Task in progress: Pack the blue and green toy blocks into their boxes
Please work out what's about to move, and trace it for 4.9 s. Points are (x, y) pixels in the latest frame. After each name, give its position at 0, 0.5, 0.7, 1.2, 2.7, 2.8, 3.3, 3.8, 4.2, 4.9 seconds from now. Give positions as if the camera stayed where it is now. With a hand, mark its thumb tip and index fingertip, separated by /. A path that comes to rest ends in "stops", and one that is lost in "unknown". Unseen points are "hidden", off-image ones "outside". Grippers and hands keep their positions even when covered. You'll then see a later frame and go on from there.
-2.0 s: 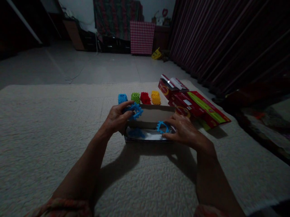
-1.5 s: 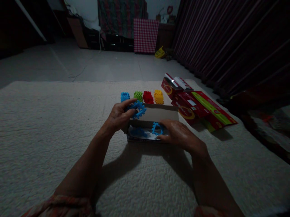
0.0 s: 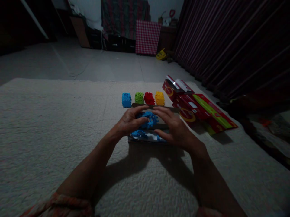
bunch of blue open-frame blocks: (148, 119) (146, 121) (146, 120) (144, 116) (143, 113) (142, 113) (145, 117) (143, 119) (145, 119) (149, 120)
blue open-frame block: hidden (152, 121) (154, 121) (164, 132) hidden hidden (163, 140) (163, 140) (163, 140) hidden
left hand: (149, 119)/(151, 108) (148, 119)/(150, 112) (146, 116)/(148, 111) (143, 113)/(145, 107) (141, 110)/(143, 104) (141, 111)/(143, 105) (144, 114)/(146, 108) (148, 115)/(149, 107) (149, 115)/(149, 107) (152, 117)/(152, 110)
right hand: (157, 128)/(150, 111) (153, 128)/(149, 114) (156, 128)/(153, 114) (166, 137)/(164, 127) (156, 135)/(156, 138) (157, 134)/(157, 137) (157, 129)/(154, 129) (149, 125)/(142, 114) (148, 126)/(144, 117) (154, 131)/(148, 117)

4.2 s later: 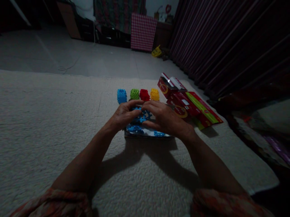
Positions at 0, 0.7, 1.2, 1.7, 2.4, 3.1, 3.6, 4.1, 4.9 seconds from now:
bunch of blue open-frame blocks: (141, 115) (144, 116) (148, 114) (142, 108) (146, 117) (144, 124) (137, 127) stops
blue open-frame block: (145, 116) (149, 118) (158, 118) (162, 128) hidden hidden hidden hidden (159, 131)
left hand: (145, 111)/(145, 103) (148, 113)/(147, 106) (146, 109)/(146, 105) (140, 104)/(140, 100) (145, 114)/(147, 106) (136, 109)/(138, 101) (129, 101)/(131, 96) (113, 94)/(115, 88) (122, 101)/(119, 93)
right hand: (143, 121)/(140, 113) (149, 126)/(144, 113) (156, 125)/(154, 113) (163, 132)/(162, 124) (150, 122)/(146, 109) (145, 130)/(142, 122) (139, 132)/(138, 124) (149, 128)/(145, 130) (167, 105)/(163, 105)

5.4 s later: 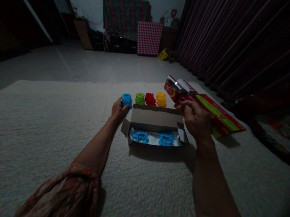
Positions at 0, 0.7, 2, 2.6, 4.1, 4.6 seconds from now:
stack of blue blocks: (127, 99) (127, 98) (117, 146) (134, 121) (114, 106) (112, 106)
solid blue square block: hidden hidden hidden (143, 115) (142, 132) (138, 134)
left hand: (127, 105)/(122, 97) (127, 107)/(125, 103) (138, 121)/(137, 117) (139, 112)/(139, 113) (122, 106)/(127, 102) (122, 106)/(127, 102)
right hand: (186, 106)/(180, 103) (182, 107)/(176, 105) (138, 130)/(129, 112) (140, 122)/(139, 105) (144, 138)/(140, 126) (142, 137)/(139, 126)

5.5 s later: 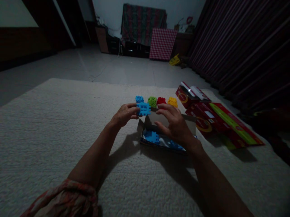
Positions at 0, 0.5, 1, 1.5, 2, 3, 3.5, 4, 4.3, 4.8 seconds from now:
stack of blue blocks: (144, 109) (144, 109) (144, 110) (141, 108) (140, 107) (144, 114) (145, 112) (146, 113) (146, 113) (154, 120)
blue window block: hidden (146, 109) (148, 109) (158, 117) (153, 134) (154, 136) stops
solid blue triangular block: hidden hidden hidden hidden hidden (147, 114) (169, 127) (180, 138) (185, 136) (159, 119)
left hand: (141, 109)/(144, 108) (143, 108)/(144, 108) (142, 108)/(144, 101) (137, 107)/(141, 101) (136, 107)/(139, 100) (144, 112)/(146, 106) (143, 109)/(146, 104) (145, 111)/(147, 105) (144, 110)/(147, 105) (153, 118)/(156, 114)
right hand: (157, 121)/(154, 114) (149, 116)/(145, 108) (149, 115)/(148, 106) (158, 124)/(159, 114) (155, 139)/(154, 131) (147, 120)/(148, 113) (171, 133)/(172, 126) (182, 143)/(182, 136) (186, 141)/(187, 134) (158, 125)/(160, 116)

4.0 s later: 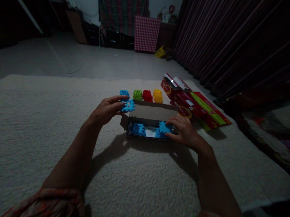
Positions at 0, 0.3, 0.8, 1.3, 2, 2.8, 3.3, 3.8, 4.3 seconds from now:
stack of blue blocks: (128, 106) (128, 106) (136, 112) (137, 113) (130, 104) (133, 111) stops
solid blue triangular block: (164, 127) (167, 124) (140, 111) (141, 112) hidden hidden hidden hidden hidden
left hand: (126, 104)/(129, 98) (125, 103)/(128, 98) (134, 110)/(138, 106) (139, 112)/(141, 109) (127, 103)/(129, 100) (131, 110)/(134, 108) (131, 110)/(132, 109) stops
right hand: (165, 132)/(165, 125) (169, 129)/(169, 123) (140, 117)/(141, 108) (140, 118)/(140, 109) (170, 127)/(165, 128) (183, 125)/(179, 127) (175, 127)/(170, 127) (170, 129)/(170, 131) (168, 134)/(168, 133)

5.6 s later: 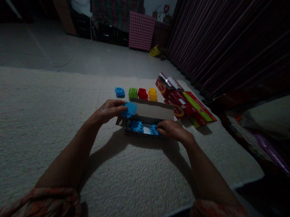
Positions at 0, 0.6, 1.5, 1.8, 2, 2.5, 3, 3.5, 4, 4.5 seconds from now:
stack of blue blocks: (130, 110) (130, 110) (130, 109) (131, 109) (133, 110) (135, 115) (136, 118) (133, 112) (134, 113) (133, 111)
solid blue triangular block: hidden hidden hidden hidden hidden (139, 115) (150, 114) (158, 127) (156, 129) hidden
left hand: (129, 108)/(130, 108) (128, 108)/(130, 107) (128, 108)/(130, 108) (128, 108)/(130, 107) (131, 109)/(133, 108) (138, 115)/(137, 114) (137, 117)/(139, 112) (133, 111)/(135, 105) (135, 113)/(137, 107) (135, 109)/(136, 101)
right hand: (160, 130)/(157, 132) (159, 130)/(156, 128) (161, 126)/(161, 126) (162, 128)/(162, 127) (161, 126)/(162, 126) (139, 121)/(137, 110) (151, 121)/(148, 108) (162, 132)/(157, 122) (157, 124)/(153, 116) (136, 119)/(132, 107)

